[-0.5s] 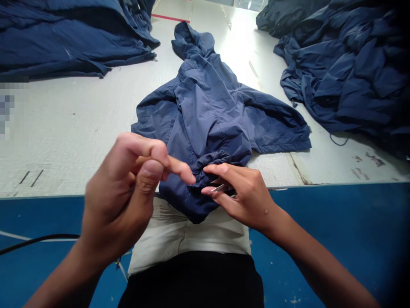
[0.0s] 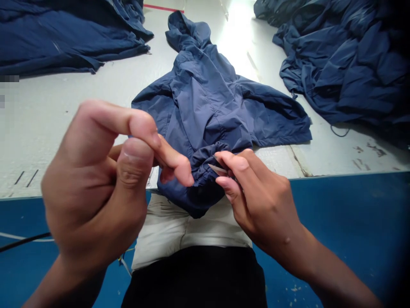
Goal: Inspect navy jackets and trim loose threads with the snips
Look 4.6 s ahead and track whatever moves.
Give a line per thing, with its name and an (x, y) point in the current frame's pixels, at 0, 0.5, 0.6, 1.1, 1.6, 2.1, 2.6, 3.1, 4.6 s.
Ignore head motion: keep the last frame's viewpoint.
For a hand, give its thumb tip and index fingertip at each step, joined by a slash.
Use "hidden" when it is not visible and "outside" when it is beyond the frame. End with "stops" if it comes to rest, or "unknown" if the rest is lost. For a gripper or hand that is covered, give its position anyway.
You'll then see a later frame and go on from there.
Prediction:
blue thread snips: (221, 171) (206, 176) (205, 174) (197, 169) (195, 167) (192, 172) (187, 176) (187, 179) (205, 173)
right hand: (220, 179)/(213, 161) (205, 181)/(202, 163) (203, 180)/(201, 161) (196, 175)/(198, 160) (195, 177)/(195, 162) (194, 182)/(193, 167) (193, 181)/(192, 171) (193, 182)/(191, 172) (207, 174)/(201, 167)

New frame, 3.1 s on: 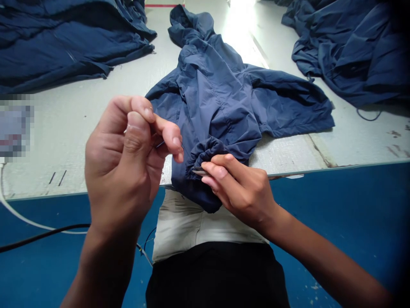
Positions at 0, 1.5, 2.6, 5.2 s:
navy hooded jacket: (217, 101) (216, 97) (197, 100) (200, 72)
blue thread snips: (202, 172) (221, 164) (224, 190) (350, 123)
left hand: (155, 112)/(166, 122) (50, 183)/(58, 192) (99, 219)/(115, 192) (217, 217)/(212, 182)
right hand: (206, 176)/(204, 167) (221, 167)/(214, 160) (204, 201)/(192, 191) (241, 180)/(259, 162)

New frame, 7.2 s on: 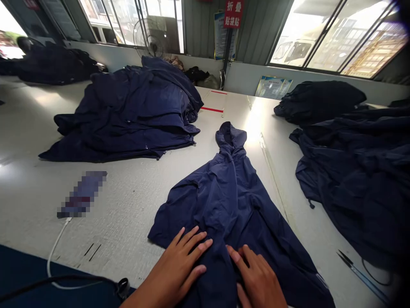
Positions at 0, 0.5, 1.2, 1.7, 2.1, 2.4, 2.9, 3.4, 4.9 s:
navy hooded jacket: (229, 214) (231, 212) (229, 209) (222, 207) (223, 205) (224, 209) (233, 194) (235, 202) (230, 192)
left hand: (202, 266)/(215, 242) (201, 251)/(211, 222) (203, 252)/(203, 216) (200, 246)/(207, 224) (201, 245)/(207, 224) (204, 241)/(208, 220) (211, 203)/(213, 190) (221, 252)/(226, 245) (206, 232)/(207, 236)
right hand: (245, 276)/(228, 249) (251, 286)/(235, 252) (273, 246)/(261, 233) (224, 226)/(215, 208) (222, 222)/(216, 208) (270, 239)/(258, 228) (279, 276)/(268, 262) (250, 275)/(245, 261) (251, 259)/(222, 253)

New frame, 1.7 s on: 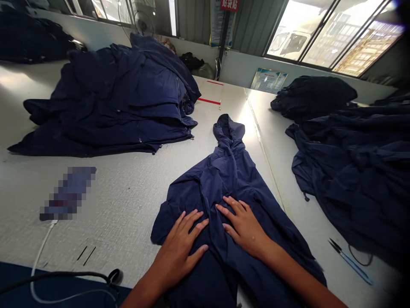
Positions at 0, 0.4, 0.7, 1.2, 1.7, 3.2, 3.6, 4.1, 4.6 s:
navy hooded jacket: (224, 204) (225, 201) (228, 206) (236, 191) (242, 199) (235, 189) (235, 189) (237, 192) (236, 194)
left hand: (203, 243)/(210, 221) (205, 242)/(210, 221) (208, 238)/(210, 216) (213, 199)/(214, 186) (228, 251)/(232, 242) (210, 230)/(212, 233) (208, 234)/(215, 226) (233, 263)/(233, 256) (230, 277)/(235, 265)
right hand: (227, 222)/(217, 205) (225, 218)/(218, 204) (276, 235)/(263, 224) (282, 268)/(271, 256) (259, 271)/(253, 258) (261, 257)/(231, 251) (268, 262)/(244, 232) (250, 259)/(241, 251) (257, 303)/(250, 283)

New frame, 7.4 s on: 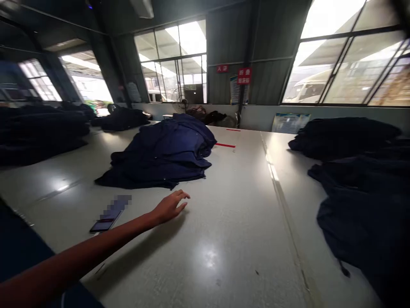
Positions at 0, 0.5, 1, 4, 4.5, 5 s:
navy hooded jacket: (170, 150) (165, 144) (189, 144) (219, 257) (217, 258) (228, 208)
left hand: (186, 202)/(191, 198) (185, 148)/(183, 143) (239, 144)/(239, 141) (189, 213)/(196, 204) (193, 228)/(199, 212) (205, 189)/(207, 184)

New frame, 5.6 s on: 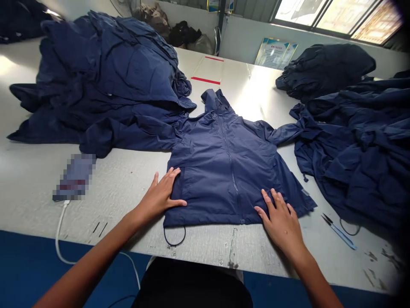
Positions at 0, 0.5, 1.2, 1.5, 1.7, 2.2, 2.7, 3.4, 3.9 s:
navy hooded jacket: (227, 167) (229, 172) (228, 168) (224, 169) (225, 169) (222, 170) (229, 177) (225, 189) (223, 195)
left hand: (187, 202)/(181, 172) (179, 195)/(178, 175) (184, 176)/(185, 170) (184, 176)/(185, 170) (183, 174)/(184, 171) (183, 173)/(183, 169) (190, 189)/(183, 183) (192, 205)/(184, 196) (188, 194)/(191, 195)
right hand: (258, 207)/(263, 192) (190, 194)/(187, 188) (185, 188)/(185, 183) (185, 188)/(185, 184) (182, 192)/(184, 190) (188, 188)/(188, 181) (199, 187)/(205, 194) (195, 212)/(202, 210) (208, 210)/(214, 205)

